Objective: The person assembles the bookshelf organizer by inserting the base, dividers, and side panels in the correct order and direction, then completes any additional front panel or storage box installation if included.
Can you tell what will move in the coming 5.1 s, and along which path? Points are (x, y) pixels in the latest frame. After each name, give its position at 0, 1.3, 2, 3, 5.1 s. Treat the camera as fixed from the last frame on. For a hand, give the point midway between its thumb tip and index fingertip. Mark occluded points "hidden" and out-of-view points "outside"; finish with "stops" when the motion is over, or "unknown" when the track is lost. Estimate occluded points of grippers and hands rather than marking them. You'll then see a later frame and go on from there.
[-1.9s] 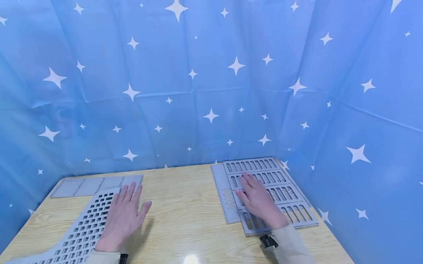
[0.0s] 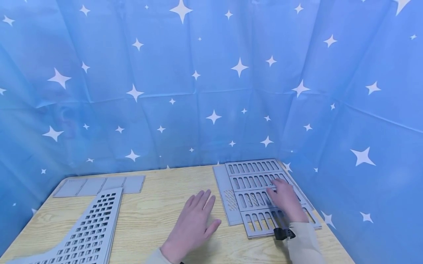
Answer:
gray slotted base plate: (269, 194) (268, 193) (231, 200) (192, 212) (195, 213)
left hand: (222, 208) (224, 217) (195, 204) (166, 215) unknown
right hand: (275, 185) (291, 201) (260, 207) (222, 218) (234, 211)

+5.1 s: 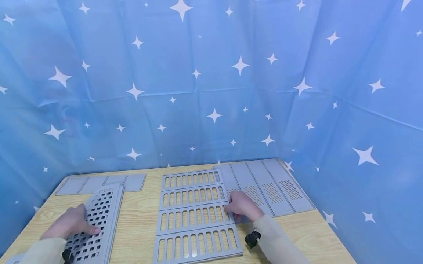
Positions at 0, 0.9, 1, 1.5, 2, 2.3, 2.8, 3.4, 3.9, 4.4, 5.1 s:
gray slotted base plate: (196, 212) (208, 222) (209, 225) (209, 231) (209, 231) (208, 231) (209, 230) (209, 228) (214, 227) stops
gray perforated divider panel: hidden (117, 200) (124, 195) (143, 175) (147, 174) (147, 174) (149, 175) (147, 174) (150, 173) (153, 175) (157, 175)
right hand: (234, 210) (248, 216) (249, 219) (252, 229) (250, 214) (242, 200) (239, 203) (238, 199) (243, 197) (246, 196) (246, 201)

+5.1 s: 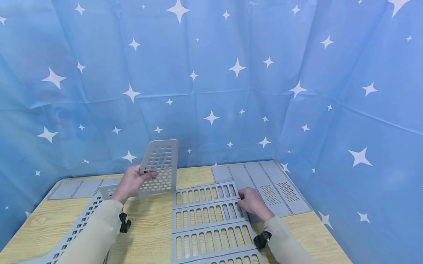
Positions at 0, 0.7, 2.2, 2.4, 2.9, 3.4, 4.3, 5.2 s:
gray perforated divider panel: (154, 177) (160, 175) (152, 170) (154, 170) (164, 169) (177, 171) (186, 170) (214, 168)
left hand: (160, 171) (166, 172) (161, 166) (162, 166) (173, 167) (168, 173) (152, 178) (178, 175)
right hand: (243, 203) (244, 203) (238, 189) (240, 189) (235, 190) (236, 193) (243, 193) (240, 195)

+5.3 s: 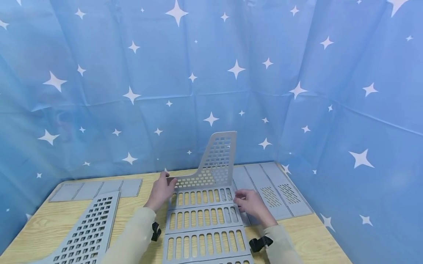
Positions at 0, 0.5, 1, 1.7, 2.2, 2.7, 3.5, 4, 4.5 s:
gray slotted base plate: (204, 231) (203, 230) (205, 222) stops
gray perforated divider panel: (85, 236) (85, 236) (85, 236) (102, 217) (140, 184) (147, 185) (147, 186) (151, 188) (148, 184)
left hand: (176, 177) (134, 198) (97, 226) (115, 190) (148, 169) (154, 169) (155, 174) (158, 176) (153, 183)
right hand: (240, 198) (247, 231) (245, 221) (246, 216) (247, 218) (247, 218) (246, 218) (247, 219) (243, 208)

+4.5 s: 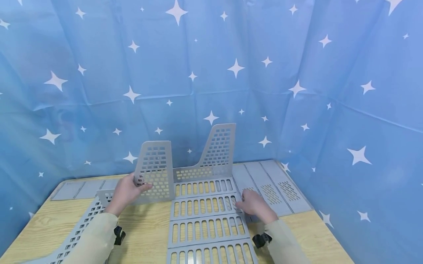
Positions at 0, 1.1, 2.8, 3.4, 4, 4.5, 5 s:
gray perforated divider panel: (149, 181) (147, 182) hidden (182, 183) (193, 181) (208, 180) (210, 175)
right hand: (244, 205) (237, 203) (241, 202) (241, 203) (240, 202) (238, 197) (238, 194)

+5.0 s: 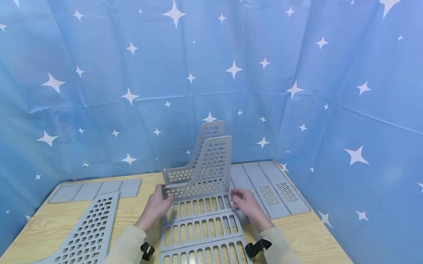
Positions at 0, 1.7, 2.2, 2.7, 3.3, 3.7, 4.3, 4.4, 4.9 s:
gray slotted base plate: (200, 219) (199, 209) stops
gray perforated divider panel: (209, 176) (208, 167) stops
gray perforated divider panel: (85, 236) (87, 232) (117, 208) (134, 193) stops
left hand: (173, 189) (93, 215) (124, 185) (139, 176) (144, 181) (144, 185) stops
right hand: (237, 194) (237, 213) (238, 217) stops

